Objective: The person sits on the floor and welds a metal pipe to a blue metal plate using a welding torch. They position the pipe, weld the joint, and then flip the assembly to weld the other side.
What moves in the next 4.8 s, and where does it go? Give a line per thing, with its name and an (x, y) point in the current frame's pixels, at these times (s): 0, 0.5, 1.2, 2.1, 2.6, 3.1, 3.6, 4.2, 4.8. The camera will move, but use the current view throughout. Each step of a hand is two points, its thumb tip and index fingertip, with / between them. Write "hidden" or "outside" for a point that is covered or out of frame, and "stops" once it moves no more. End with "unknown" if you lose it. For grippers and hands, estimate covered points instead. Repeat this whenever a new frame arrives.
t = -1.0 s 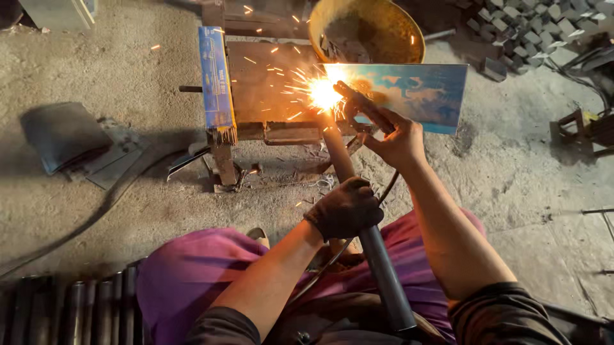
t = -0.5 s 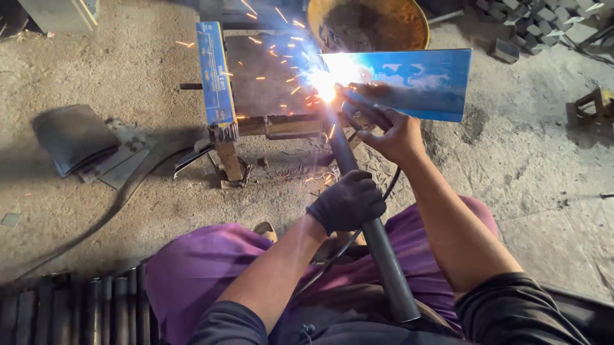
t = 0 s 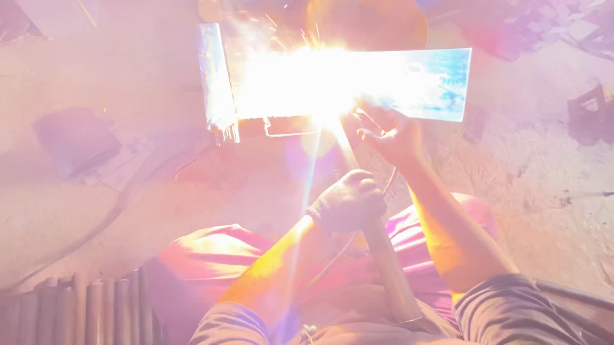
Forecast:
dark metal pipe: (370, 218) (370, 215) (372, 213) (372, 212) (375, 220) (378, 223) (379, 225) stops
blue metal plate: (405, 84) (407, 85) (411, 81) (408, 83) (407, 122) (414, 125) (416, 127) (416, 119) (416, 119)
black welding torch with cable: (371, 113) (370, 113) (374, 113) (384, 100) (376, 100) (368, 102) (366, 104) stops
left hand: (377, 214)/(376, 210) (379, 215)/(377, 212) (380, 211)/(380, 209) (381, 209)/(379, 207) (381, 225)/(385, 225) (382, 225)/(389, 225) (381, 230)/(391, 226) stops
right hand: (361, 131)/(377, 105) (363, 137)/(380, 112) (364, 134)/(384, 108) (381, 125)/(397, 104) (380, 129)/(390, 98) (372, 129)/(372, 92) (373, 131)/(373, 96) (370, 132)/(374, 99) (368, 134)/(377, 102)

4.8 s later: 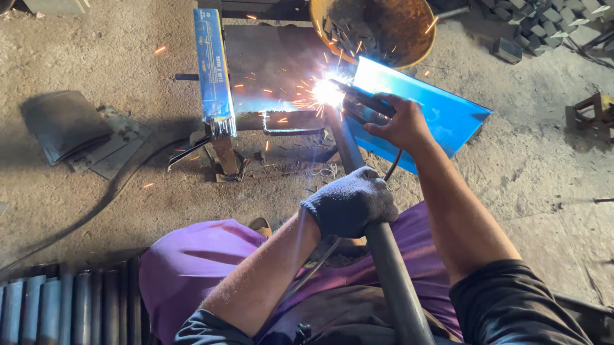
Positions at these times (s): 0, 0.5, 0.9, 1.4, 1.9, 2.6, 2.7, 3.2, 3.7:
dark metal pipe: (377, 225) (379, 226) (378, 225) (377, 226) (378, 227) (380, 226) (380, 226) (376, 226) (358, 212)
blue metal plate: (418, 115) (419, 115) (416, 115) (416, 116) (417, 118) (420, 116) (421, 116) (421, 117) (424, 96)
black welding torch with cable: (368, 102) (370, 103) (369, 105) (369, 108) (369, 108) (370, 108) (372, 107) (380, 97) (383, 110)
left hand: (373, 226)/(388, 222) (375, 226)/(389, 221) (376, 223)/(388, 219) (375, 222)/(386, 220) (374, 222)/(384, 220) (378, 225)/(389, 223) (379, 224)/(390, 222) (381, 225)/(388, 223) (370, 205)/(374, 200)
right hand: (367, 129)/(378, 96) (365, 128)/(378, 97) (363, 129)/(377, 102) (361, 128)/(376, 104) (365, 128)/(376, 105) (366, 127)/(377, 103) (366, 126)/(375, 102) (388, 118)/(394, 100) (397, 134)/(400, 117)

